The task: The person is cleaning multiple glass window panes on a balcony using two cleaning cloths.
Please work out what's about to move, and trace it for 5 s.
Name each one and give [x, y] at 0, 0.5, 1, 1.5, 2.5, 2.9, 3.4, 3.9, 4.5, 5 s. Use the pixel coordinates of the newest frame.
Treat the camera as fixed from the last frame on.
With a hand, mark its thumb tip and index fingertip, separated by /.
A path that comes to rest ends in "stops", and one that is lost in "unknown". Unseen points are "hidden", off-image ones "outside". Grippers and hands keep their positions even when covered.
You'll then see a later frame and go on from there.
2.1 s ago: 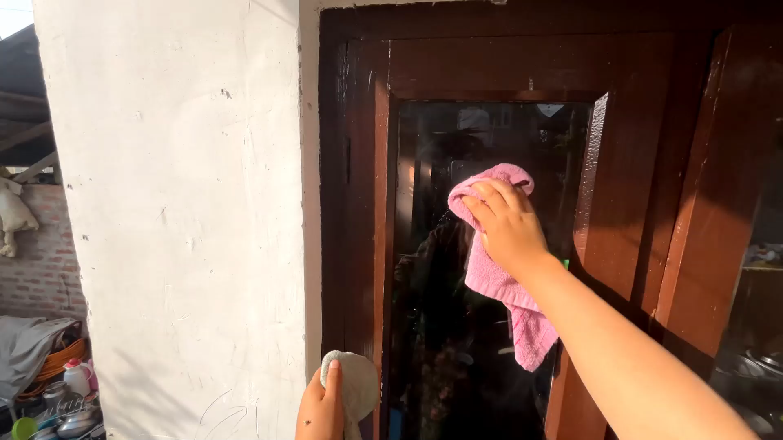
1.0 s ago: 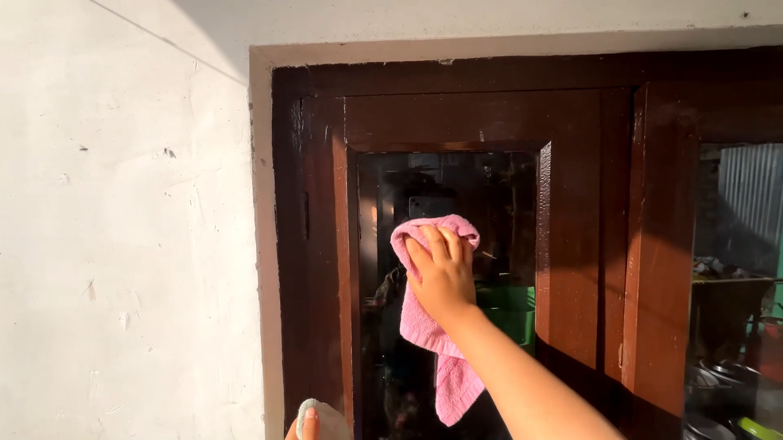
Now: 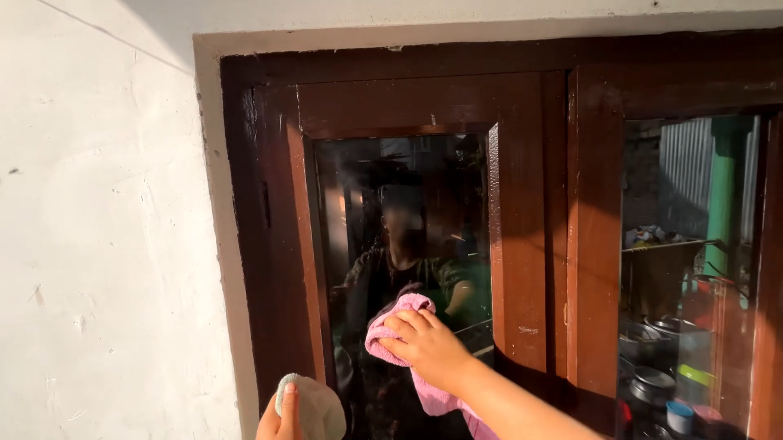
pink cleaning cloth: [418, 354] [497, 351] outside outside outside outside outside outside outside outside
pale grey-green cleaning cloth: [313, 409] outside outside outside outside outside outside outside outside outside
brown wooden window sash with glass pane: [410, 312] [410, 312] [410, 312] [410, 312] [410, 312] [486, 379] [489, 387] [450, 388] [429, 410] outside
left hand: [288, 399]/[296, 402] outside outside outside outside outside outside outside outside outside
right hand: [406, 346]/[384, 334] [474, 310]/[480, 280] outside outside outside outside outside outside outside outside

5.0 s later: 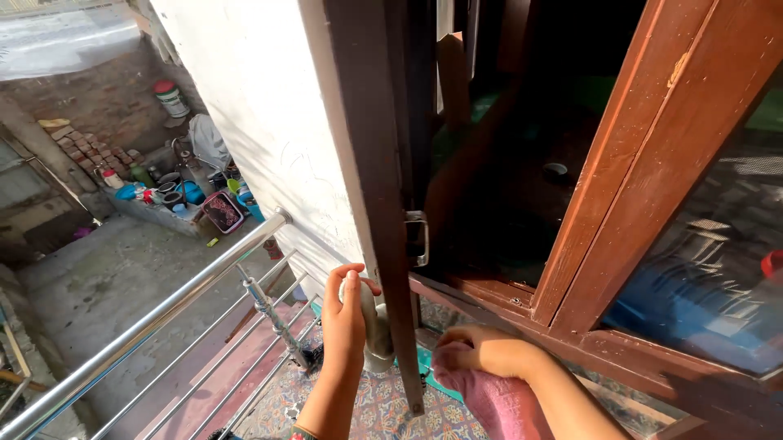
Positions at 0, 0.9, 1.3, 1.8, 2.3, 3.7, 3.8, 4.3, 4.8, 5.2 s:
pink cleaning cloth: [495, 397] [271, 83] [144, 18] outside [202, 269] [276, 178] [263, 189] [274, 342] [167, 159] [180, 253]
pale grey-green cleaning cloth: [374, 330] outside outside outside hidden [169, 371] [155, 358] [6, 289] [36, 304] [34, 306]
brown wooden window sash with glass pane: [373, 159] [219, 243] [223, 174] [232, 170] [243, 141] [292, 152] [289, 152] [228, 127] [159, 137] [174, 138]
left hand: [351, 272]/[362, 270] outside outside outside outside [80, 224]/[113, 247] [59, 212]/[97, 234] outside outside/[10, 206] outside/[5, 208]
right hand: [448, 363]/[442, 349] outside outside outside [148, 244]/[85, 232] [234, 89]/[210, 37] [233, 143]/[205, 106] [272, 346]/[253, 337] [150, 83]/[160, 71] [170, 246]/[154, 235]

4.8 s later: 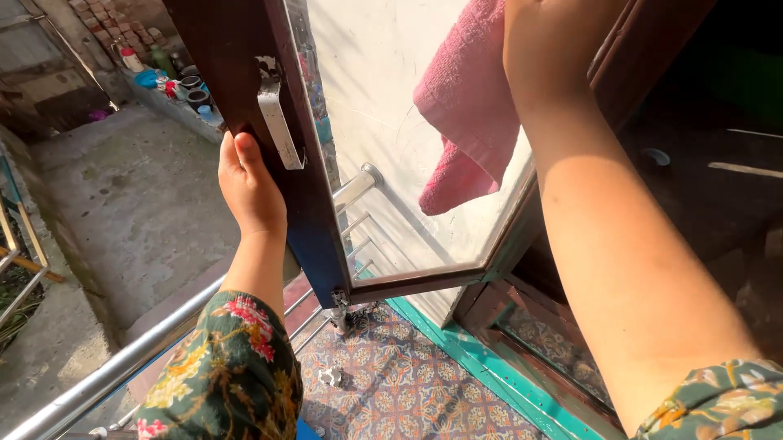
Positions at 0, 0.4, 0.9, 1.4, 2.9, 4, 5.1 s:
pink cleaning cloth: [471, 110] [438, 228] [470, 277] [459, 259] outside outside outside
pale grey-green cleaning cloth: [290, 263] [286, 264] [302, 272] hidden outside [507, 257] [683, 350]
brown wooden window sash with glass pane: [422, 73] [434, 78] [455, 85] [461, 93] [732, 53] [679, 89] [761, 107]
left hand: [243, 134]/[262, 135] [222, 142]/[252, 136] [253, 156]/[276, 149] [280, 176]/[293, 170] [587, 377]/[581, 365] [518, 246]/[521, 245] [704, 348]/[723, 357]
right hand: [507, 0]/outside [414, 214]/[416, 201] [485, 241]/[498, 219] [512, 231]/[534, 235] [763, 322]/[728, 316] outside outside

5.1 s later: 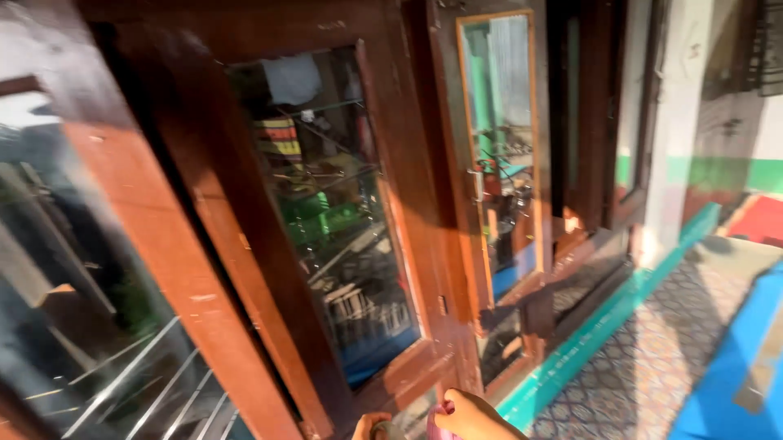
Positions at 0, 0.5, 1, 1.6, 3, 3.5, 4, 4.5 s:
pink cleaning cloth: [440, 423] [539, 423] outside outside [437, 407] [414, 319] [398, 188] [407, 290]
pale grey-green cleaning cloth: [380, 431] [494, 414] [554, 429] [541, 425] [441, 365] [371, 375] [372, 361] [360, 353]
left hand: [382, 418]/[390, 410] [475, 375]/[485, 375] [543, 375]/[552, 377] [522, 387]/[531, 385] [445, 358]/[440, 344] [361, 358]/[372, 360] [356, 355]/[363, 351] [359, 341]/[352, 341]
right hand: [434, 414]/[443, 408] [541, 374]/[543, 377] [604, 389]/[601, 397] [552, 425]/[560, 433] [447, 341]/[443, 349] [426, 281]/[424, 269] [371, 172]/[370, 144] [393, 287]/[380, 271]

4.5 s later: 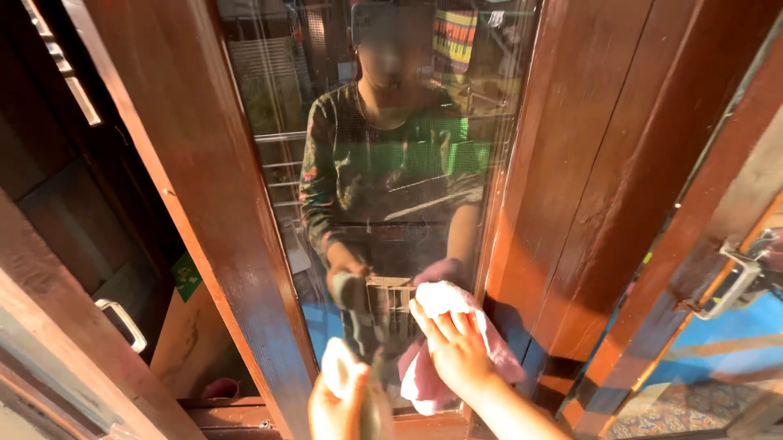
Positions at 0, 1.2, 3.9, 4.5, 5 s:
pink cleaning cloth: [453, 348] [432, 331] [363, 254] [363, 256] [277, 247]
pale grey-green cleaning cloth: [355, 385] [326, 376] [209, 319] [257, 280] [266, 294]
brown wooden window sash with glass pane: [55, 367] [55, 367] outside outside outside
left hand: [358, 370]/[354, 358] [313, 360]/[300, 330] [217, 357]/[202, 342] [257, 292]/[242, 279] [246, 304]/[236, 290]
right hand: [434, 329]/[421, 297] [396, 326]/[361, 303] [330, 208]/[298, 157] [343, 219]/[304, 164] [221, 171]/[196, 89]

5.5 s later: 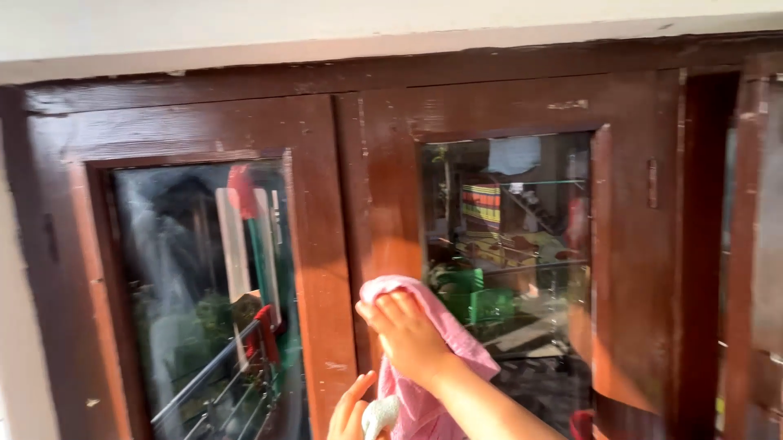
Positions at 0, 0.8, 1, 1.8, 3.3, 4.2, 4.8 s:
pink cleaning cloth: [422, 354] outside outside outside outside outside outside
pale grey-green cleaning cloth: [380, 417] [432, 438] outside outside outside outside outside
brown window sash with orange trim: [759, 281] [649, 351] [692, 333] outside hidden hidden hidden
left hand: [379, 420]/[377, 406] outside/[428, 418] unknown
right hand: [386, 328]/[370, 297] [509, 413]/[515, 407] outside outside outside outside outside

